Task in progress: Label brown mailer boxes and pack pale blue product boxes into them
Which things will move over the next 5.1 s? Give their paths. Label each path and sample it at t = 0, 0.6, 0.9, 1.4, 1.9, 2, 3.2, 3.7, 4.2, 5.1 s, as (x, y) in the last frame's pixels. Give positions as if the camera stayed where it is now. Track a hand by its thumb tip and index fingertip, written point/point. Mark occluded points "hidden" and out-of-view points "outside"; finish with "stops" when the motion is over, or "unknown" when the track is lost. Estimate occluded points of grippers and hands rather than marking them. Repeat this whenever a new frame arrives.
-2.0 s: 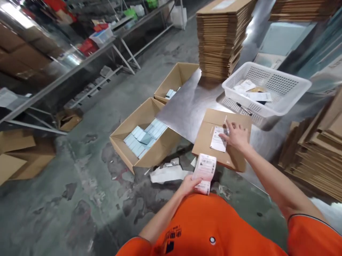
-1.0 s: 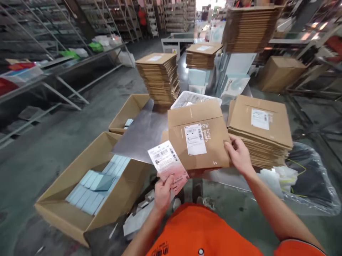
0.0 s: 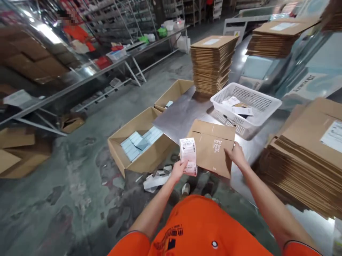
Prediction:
strip of shipping labels: (188, 156) (195, 170) (197, 171) (181, 154) (194, 162) (206, 168) (191, 168) (194, 170) (186, 151) (213, 176)
flat brown mailer box: (215, 147) (202, 144) (202, 144) (202, 144) (259, 141) outside hidden hidden hidden hidden
white shipping label: hidden hidden (203, 151) (205, 146) (255, 142) outside hidden hidden hidden hidden
white shipping label: hidden hidden hidden hidden hidden hidden hidden (206, 149) outside outside
left hand: (192, 161)/(191, 163) (196, 167)/(195, 163) (197, 176)/(195, 175) (180, 157)/(180, 160) (195, 166)/(197, 166) (206, 171)/(208, 171) (190, 161)/(186, 167) (194, 179)/(193, 178) (184, 156)/(185, 153) (213, 183)/(212, 186)

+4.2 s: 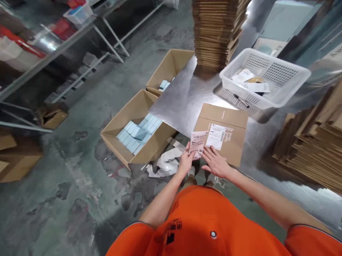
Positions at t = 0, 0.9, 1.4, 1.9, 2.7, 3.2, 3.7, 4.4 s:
strip of shipping labels: (197, 144) (238, 175) (219, 164) (204, 174) (196, 170) (187, 166) (162, 179) (196, 174)
left hand: (197, 150)/(196, 145) (242, 186)/(235, 184) (219, 159)/(216, 161) (199, 175)/(197, 177) unknown
right hand: (203, 161)/(200, 150) outside (223, 160)/(220, 160) (217, 128)/(220, 121) (238, 150)/(240, 143) unknown

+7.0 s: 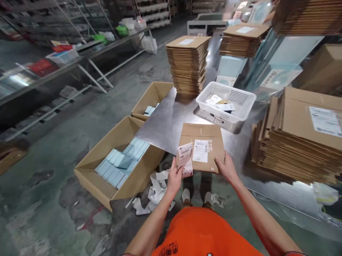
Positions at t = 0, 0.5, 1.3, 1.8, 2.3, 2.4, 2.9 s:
strip of shipping labels: (185, 159) (222, 181) (204, 170) (180, 167) (186, 167) (187, 167) (222, 179)
flat brown mailer box: hidden (339, 120) hidden hidden (320, 120) (320, 120) hidden
flat brown mailer box: hidden (200, 145) (200, 145) (200, 145) (207, 144) (236, 124) outside
white shipping label: hidden (339, 120) hidden hidden (326, 122) (326, 122) hidden
white shipping label: hidden hidden (203, 158) (196, 146) (206, 146) (234, 129) outside
left hand: (183, 166)/(183, 162) (223, 184)/(215, 190) (202, 169)/(197, 173) (180, 170)/(181, 169) unknown

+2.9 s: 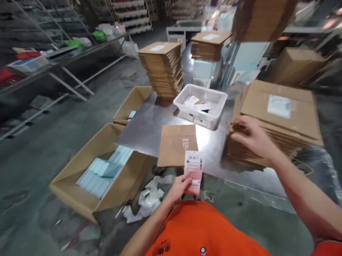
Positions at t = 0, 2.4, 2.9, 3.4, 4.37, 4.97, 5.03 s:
strip of shipping labels: (193, 171) (191, 171) (177, 168) (160, 171) (185, 166) (180, 170) (179, 167)
flat brown mailer box: hidden (178, 143) (178, 143) (178, 143) (288, 94) hidden hidden
white shipping label: hidden hidden hidden (177, 146) (287, 96) hidden hidden
left hand: (195, 178)/(191, 185) (191, 178)/(194, 176) (175, 163)/(173, 169) (161, 173)/(163, 172) (185, 170)/(186, 173) (180, 166)/(179, 162) (179, 163)/(178, 164)
right hand: (236, 135)/(238, 125) (194, 157)/(193, 152) (175, 155)/(178, 158) (175, 145)/(175, 138) (336, 100)/(330, 103) (179, 159)/(186, 164) (178, 159)/(183, 163)

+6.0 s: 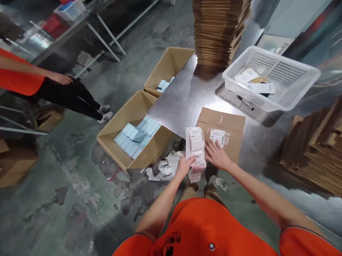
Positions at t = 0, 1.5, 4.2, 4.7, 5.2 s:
strip of shipping labels: (196, 151) (231, 184) (247, 196) (222, 192) (204, 182)
right hand: (206, 155)/(205, 144) (237, 166)/(243, 167) unknown

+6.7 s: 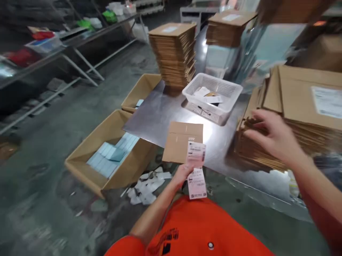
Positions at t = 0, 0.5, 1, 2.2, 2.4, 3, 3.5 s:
strip of shipping labels: (196, 169) (178, 171) (176, 169) (186, 163) (192, 167) (176, 174) (165, 183)
flat brown mailer box: (183, 142) (183, 142) (183, 142) (330, 73) (316, 104) hidden hidden
white shipping label: hidden hidden (182, 145) (313, 78) (308, 100) hidden hidden
left hand: (195, 167)/(197, 168) (180, 157)/(178, 160) (177, 173)/(177, 172) (187, 167)/(188, 168) (193, 170)/(194, 172) (177, 166)/(176, 164) (166, 181)/(164, 185)
right hand: (246, 131)/(251, 114) (179, 158)/(183, 162) (181, 139)/(183, 138) outside outside (178, 162)/(181, 166) (180, 141)/(184, 137)

